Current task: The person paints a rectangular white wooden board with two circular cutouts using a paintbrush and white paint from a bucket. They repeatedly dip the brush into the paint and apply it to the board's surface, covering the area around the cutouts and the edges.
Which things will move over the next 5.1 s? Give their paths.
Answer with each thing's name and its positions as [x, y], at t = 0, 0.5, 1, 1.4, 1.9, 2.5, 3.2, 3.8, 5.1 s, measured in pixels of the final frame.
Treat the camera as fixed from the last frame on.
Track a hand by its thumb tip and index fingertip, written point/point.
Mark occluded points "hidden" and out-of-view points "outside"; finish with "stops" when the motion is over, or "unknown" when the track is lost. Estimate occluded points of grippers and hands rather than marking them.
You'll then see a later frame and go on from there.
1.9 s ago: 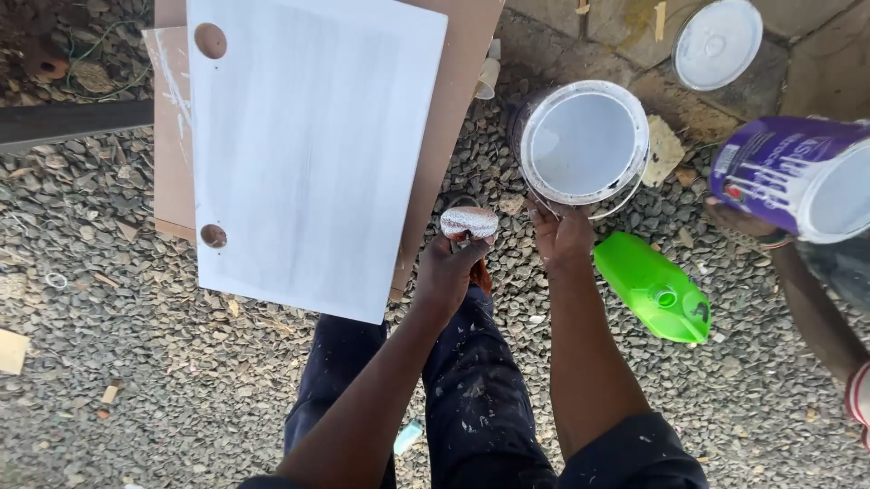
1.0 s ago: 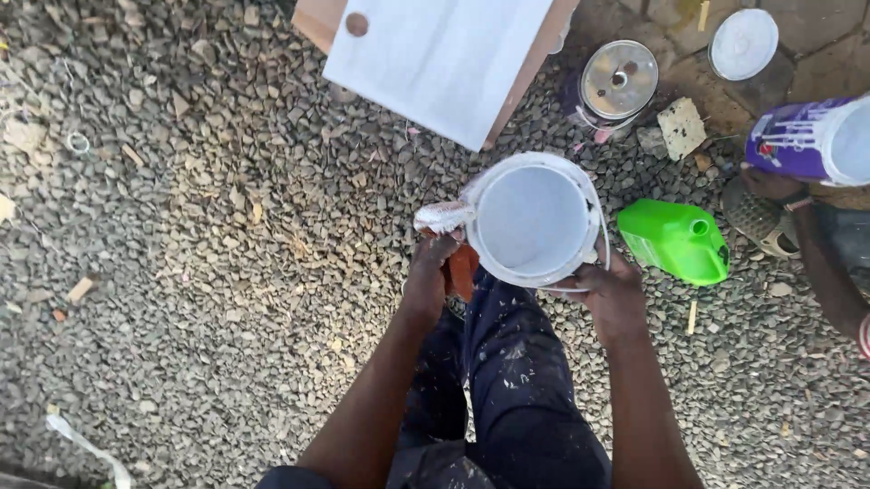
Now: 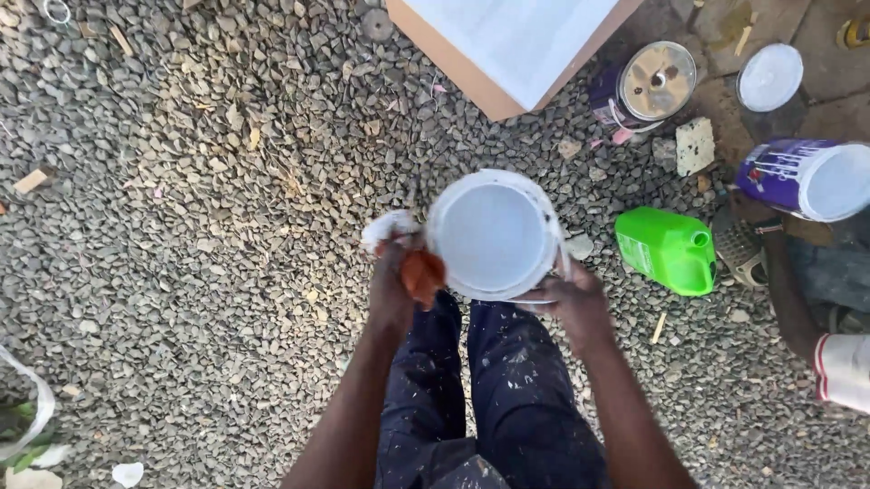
open paint bucket: [493, 235] [503, 218] [504, 246] [513, 221] [506, 220] [536, 215] [521, 208] [602, 191] [590, 178]
orange cloth paint pad with white tip: [396, 240] [411, 238] [416, 259] [421, 241] [403, 243] [434, 241] [423, 243] [517, 203] [484, 209]
left hand: [407, 242]/[423, 277] [421, 239]/[447, 265] [423, 259]/[458, 286] [406, 251]/[422, 261] [424, 235]/[433, 237] [432, 242]/[458, 234] [438, 244]/[452, 233] [525, 205]/[534, 249] [493, 206]/[503, 245]
right hand: [543, 286]/[557, 251] [552, 270]/[562, 239] [550, 296]/[562, 265] [567, 269]/[573, 239] [549, 266]/[562, 233] [587, 258]/[581, 235] [570, 262]/[569, 223] [618, 262]/[625, 232] [618, 228]/[605, 200]

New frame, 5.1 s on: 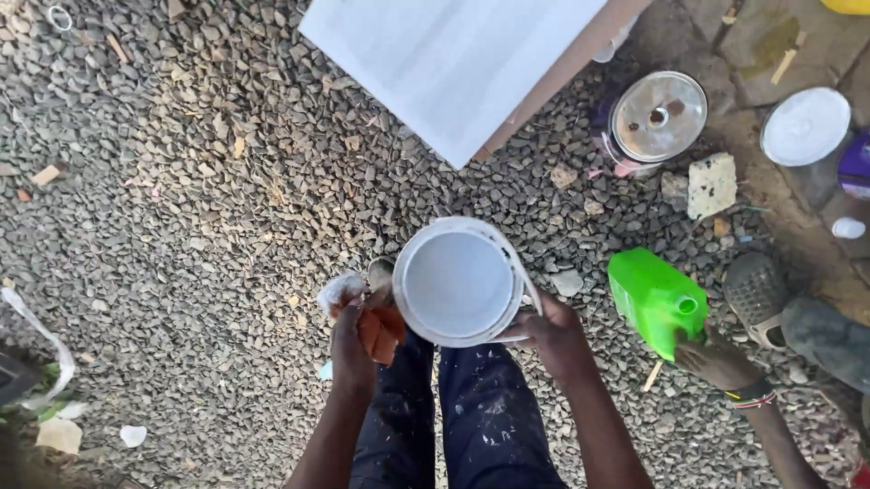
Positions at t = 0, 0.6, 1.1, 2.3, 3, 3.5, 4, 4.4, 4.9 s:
open paint bucket: [458, 283] [347, 240] [383, 242] [704, 108] stops
orange cloth paint pad with white tip: [348, 299] [244, 291] [262, 306] [581, 208] [601, 189] [634, 37] outside outside outside
white board with two round cutouts: [449, 61] [449, 61] [449, 61] [449, 61] [449, 61] [449, 61] outside outside outside
left hand: [364, 293]/[358, 344] [267, 279]/[293, 302] [274, 305]/[300, 290] [579, 227]/[586, 255] [591, 214]/[600, 241] [498, 22]/[492, 22] outside outside outside
right hand: [518, 322]/[525, 279] [407, 284]/[425, 247] [434, 290]/[455, 242] [677, 176]/[718, 164] [618, 192]/[584, 215] [598, 34]/[605, 32] outside outside outside

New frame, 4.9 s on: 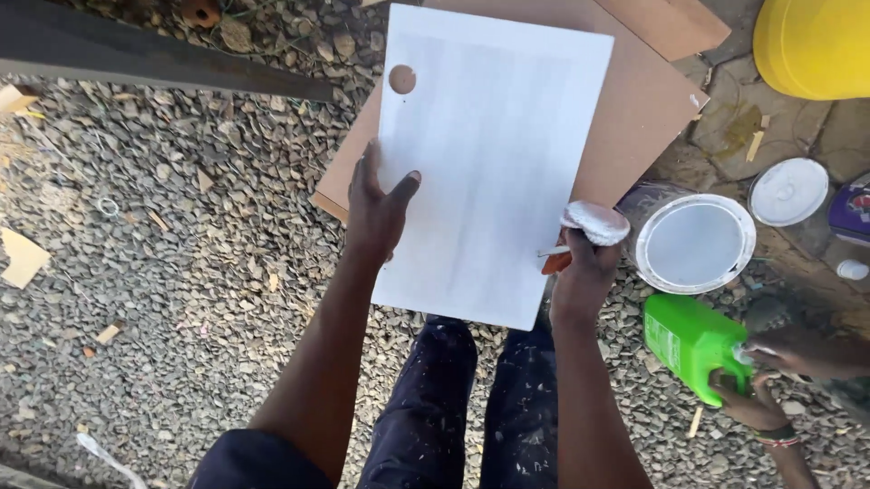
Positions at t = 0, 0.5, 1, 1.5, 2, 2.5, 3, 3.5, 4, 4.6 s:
orange cloth paint pad with white tip: [593, 225] [608, 163] [603, 209] [615, 243] [610, 241] [616, 241] [637, 248] [632, 242] [633, 233] [658, 243]
white board with two round cutouts: [484, 166] [485, 167] [490, 185] [514, 196] [507, 199] [513, 201] [539, 207] [531, 206] stops
small brown board with white paint streaks: [396, 183] [396, 183] [396, 183] [396, 183] [396, 183] [396, 183] [396, 183] [434, 151] [429, 153] [325, 85]
left hand: [416, 174]/[374, 145] [426, 194]/[381, 184] [431, 194]/[384, 183] [452, 191]/[412, 166] [439, 213]/[397, 186] [440, 211]/[399, 184] [461, 214]/[427, 180] [412, 233]/[403, 257] [417, 227]/[418, 244] [234, 97]/[214, 163]
right hand: [569, 228]/[579, 220] [581, 171]/[588, 159] [583, 221]/[586, 208] [592, 250]/[599, 236] [587, 251]/[595, 234] [595, 252]/[603, 234] [614, 254]/[617, 242] [610, 247]/[616, 233] [609, 233]/[640, 226] [639, 237]/[673, 237]

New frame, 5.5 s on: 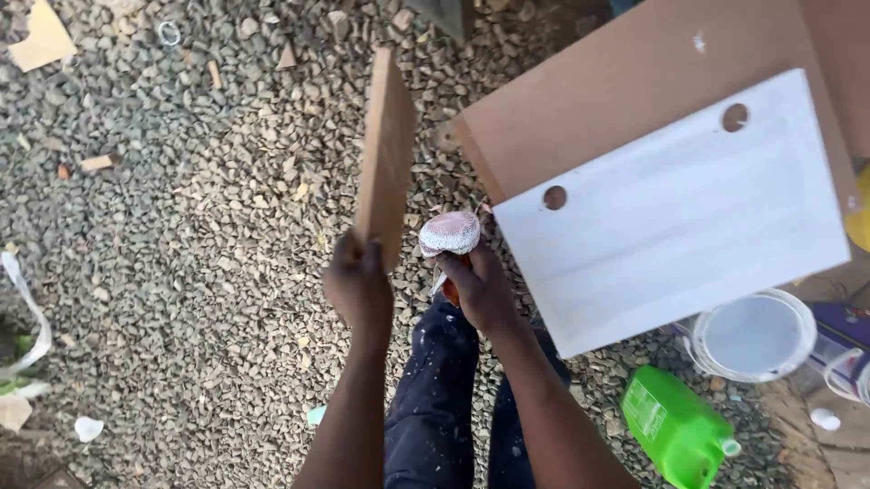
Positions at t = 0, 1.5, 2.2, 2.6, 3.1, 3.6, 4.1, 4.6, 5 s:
orange cloth paint pad with white tip: [450, 236] [759, 324] [754, 331] [737, 309] [724, 312] [732, 319] [722, 318] [798, 356] [784, 340]
white board with two round cutouts: [680, 217] [662, 215] [671, 212] stops
left hand: [379, 244]/[364, 232] [649, 198]/[625, 148] [762, 355]/[759, 347] [785, 348]/[773, 321] [766, 337]/[742, 307] [769, 345]/[760, 315] [717, 341]/[701, 308] [707, 349]/[692, 326] [729, 305]/[733, 300]
right hand: [442, 250]/[438, 221] [739, 324]/[728, 318] [759, 335]/[759, 334] [741, 312]/[745, 306] [742, 317]/[737, 310] [748, 318]/[739, 316] [735, 317]/[728, 315] [814, 351]/[802, 340] [799, 342]/[791, 339]

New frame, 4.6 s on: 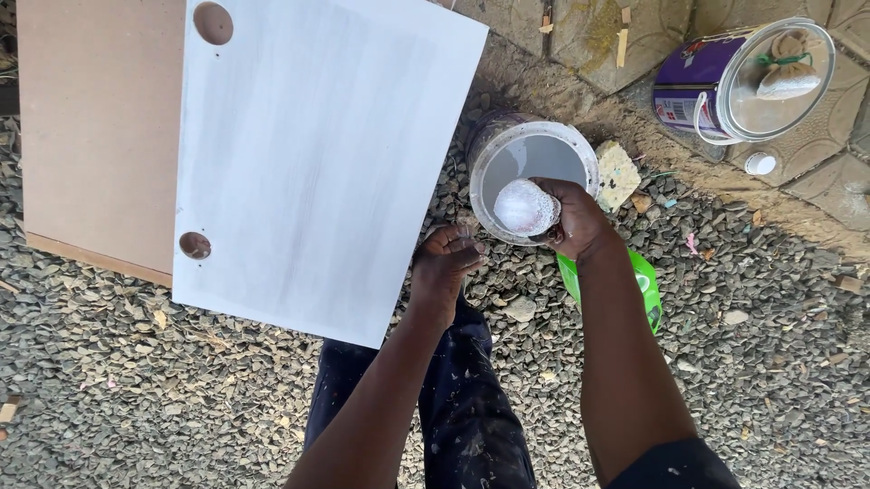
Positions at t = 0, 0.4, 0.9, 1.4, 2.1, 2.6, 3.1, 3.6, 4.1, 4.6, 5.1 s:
orange cloth paint pad with white tip: [525, 209] [534, 187] [590, 152] [490, 240] [500, 238] [468, 217] [502, 144] [443, 274] [493, 159] [529, 168] [539, 111]
white board with two round cutouts: [321, 160] [321, 160] [338, 185] [291, 146] [273, 164] [268, 160] [278, 161] [277, 158] [284, 157] stops
left hand: [477, 248]/[467, 227] [414, 215]/[438, 196] [386, 292]/[394, 285] [259, 264]/[262, 290] [443, 108]/[434, 87] [472, 120]/[442, 95] [474, 118]/[445, 101] [468, 112]/[445, 97] [471, 108]/[445, 96] [459, 97]/[441, 99] [450, 91]/[438, 95]
right hand: [533, 194]/[520, 189] [549, 178]/[538, 181] [617, 141]/[577, 142] [517, 239]/[481, 241] [506, 250]/[507, 219] [481, 206]/[480, 224] [516, 141]/[517, 148] [455, 266]/[456, 285] [504, 156]/[508, 171] [559, 157]/[541, 177] [545, 90]/[532, 95]

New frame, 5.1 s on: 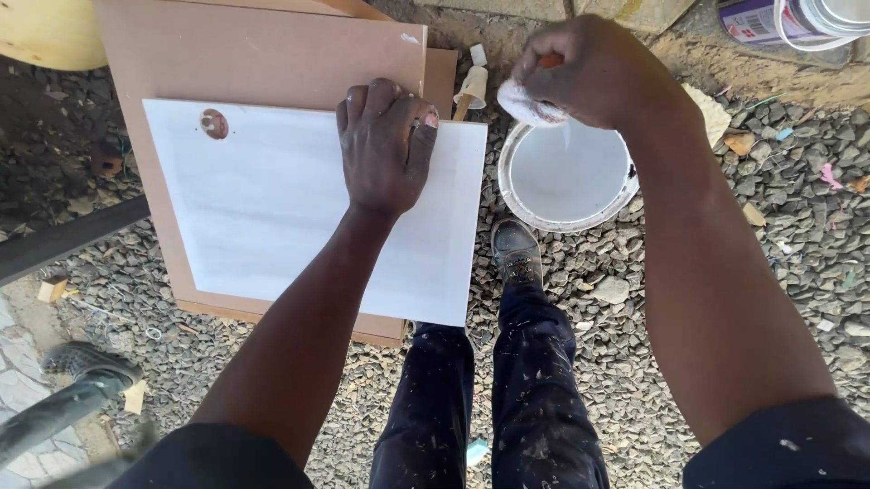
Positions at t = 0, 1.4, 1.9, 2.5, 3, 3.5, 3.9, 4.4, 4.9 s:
orange cloth paint pad with white tip: [531, 102] [508, 301] [484, 135] [473, 348] [504, 132] [504, 149] [497, 142] [529, 151] [560, 165]
white board with two round cutouts: [318, 212] [320, 218] [335, 231] [333, 206] [337, 222] [322, 208] [319, 210] [322, 220] [323, 217]
left hand: [428, 115]/[427, 118] [450, 108]/[422, 120] [410, 84]/[390, 140] [389, 56]/[407, 105] [426, 98]/[440, 140] [407, 97]/[420, 107] [406, 100]/[421, 113] [413, 105]/[422, 119] [457, 103]/[422, 150]
right hand: [530, 80]/[522, 87] [522, 290]/[505, 282] [498, 131]/[464, 107] [476, 331]/[461, 328] [524, 111]/[499, 124] [491, 120]/[476, 138] [487, 125]/[485, 144] [507, 124]/[505, 134] [573, 144]/[556, 148]

